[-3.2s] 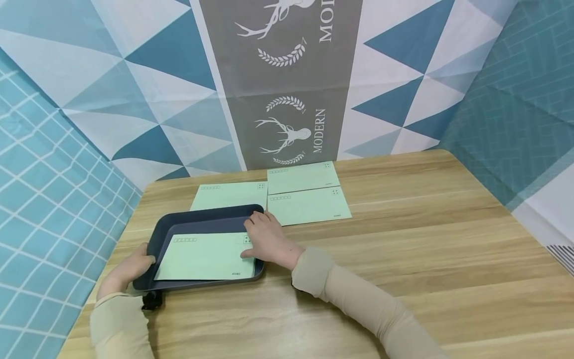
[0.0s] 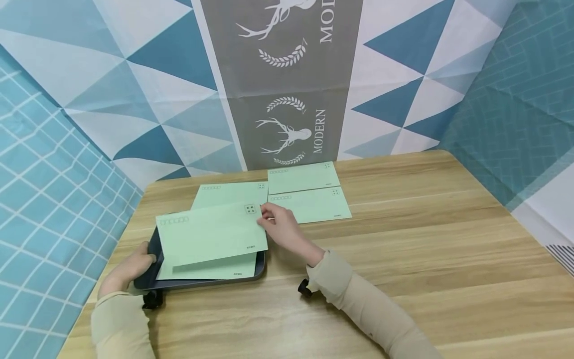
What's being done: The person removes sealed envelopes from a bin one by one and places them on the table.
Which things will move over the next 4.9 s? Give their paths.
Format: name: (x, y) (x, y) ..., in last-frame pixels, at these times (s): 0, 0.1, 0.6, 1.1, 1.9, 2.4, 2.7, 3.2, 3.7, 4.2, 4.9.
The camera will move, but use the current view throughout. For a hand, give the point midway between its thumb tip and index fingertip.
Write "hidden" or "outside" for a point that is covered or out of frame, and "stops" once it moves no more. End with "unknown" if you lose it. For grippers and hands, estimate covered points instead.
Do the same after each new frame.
light green envelope: (213, 234) (214, 229) (238, 215) (254, 220) (277, 223) (291, 225) (301, 228) (316, 235) (313, 246) (314, 241) (314, 240)
right hand: (250, 220) (255, 217) (276, 205) (291, 204) (314, 210) (329, 216) (337, 219) (348, 221) (345, 232) (348, 229) (347, 227)

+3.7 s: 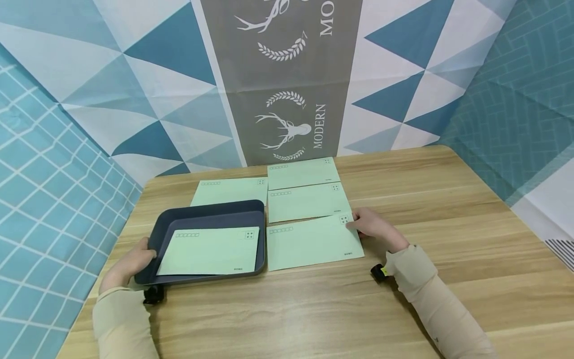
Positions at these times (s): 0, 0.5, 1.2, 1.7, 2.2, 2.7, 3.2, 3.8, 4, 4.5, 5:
right hand: (345, 228) (348, 224) (347, 223) (348, 222) (347, 224) (346, 223) (320, 216) (248, 227) (240, 235) (242, 247) (244, 250)

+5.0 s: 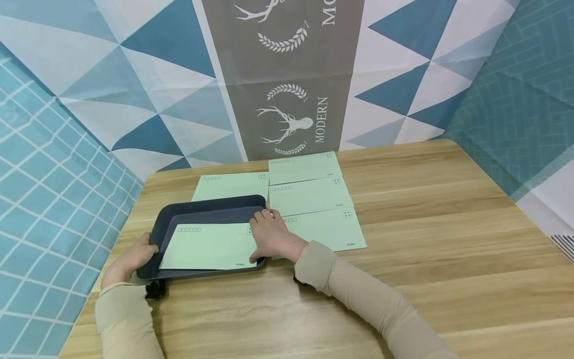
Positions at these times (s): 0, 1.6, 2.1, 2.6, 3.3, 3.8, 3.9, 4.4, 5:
light green envelope: (212, 245) (205, 249) (204, 249) (217, 240) (249, 233) (286, 240) (291, 242) (315, 261) (328, 282)
right hand: (245, 246) (239, 232) (241, 246) (258, 233) (302, 230) (323, 235) (328, 235) (353, 245) (367, 271)

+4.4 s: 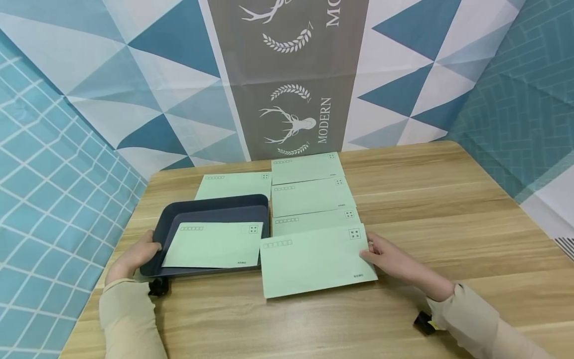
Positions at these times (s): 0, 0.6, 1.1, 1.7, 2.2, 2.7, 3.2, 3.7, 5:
light green envelope: (317, 260) (331, 282) (332, 284) (328, 281) (326, 282) stops
right hand: (356, 245) (369, 270) (371, 272) (369, 270) (368, 269) (367, 273) (367, 265) (350, 251) (247, 239)

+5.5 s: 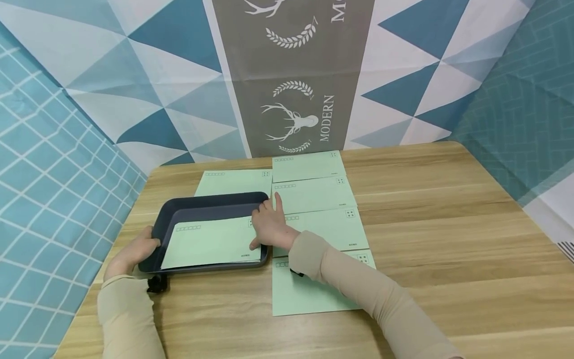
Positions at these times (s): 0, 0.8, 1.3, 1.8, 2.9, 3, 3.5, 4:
light green envelope: (213, 242) (212, 241) (207, 241) (200, 226) (265, 179) (273, 176) (306, 164) (331, 155)
right hand: (247, 236) (245, 232) (241, 232) (233, 211) (307, 170) (314, 168) (344, 157) (370, 152)

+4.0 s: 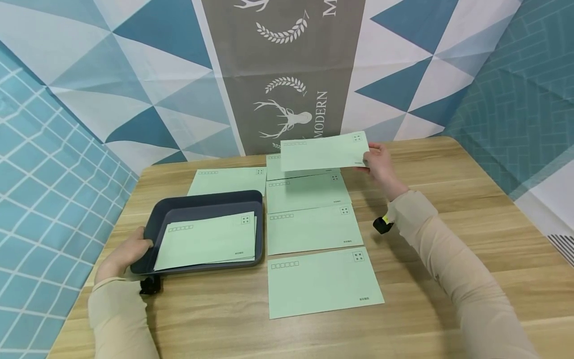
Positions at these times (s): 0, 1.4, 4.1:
light green envelope: (325, 153) (376, 151) (374, 155)
right hand: (364, 148) (414, 149) (341, 160)

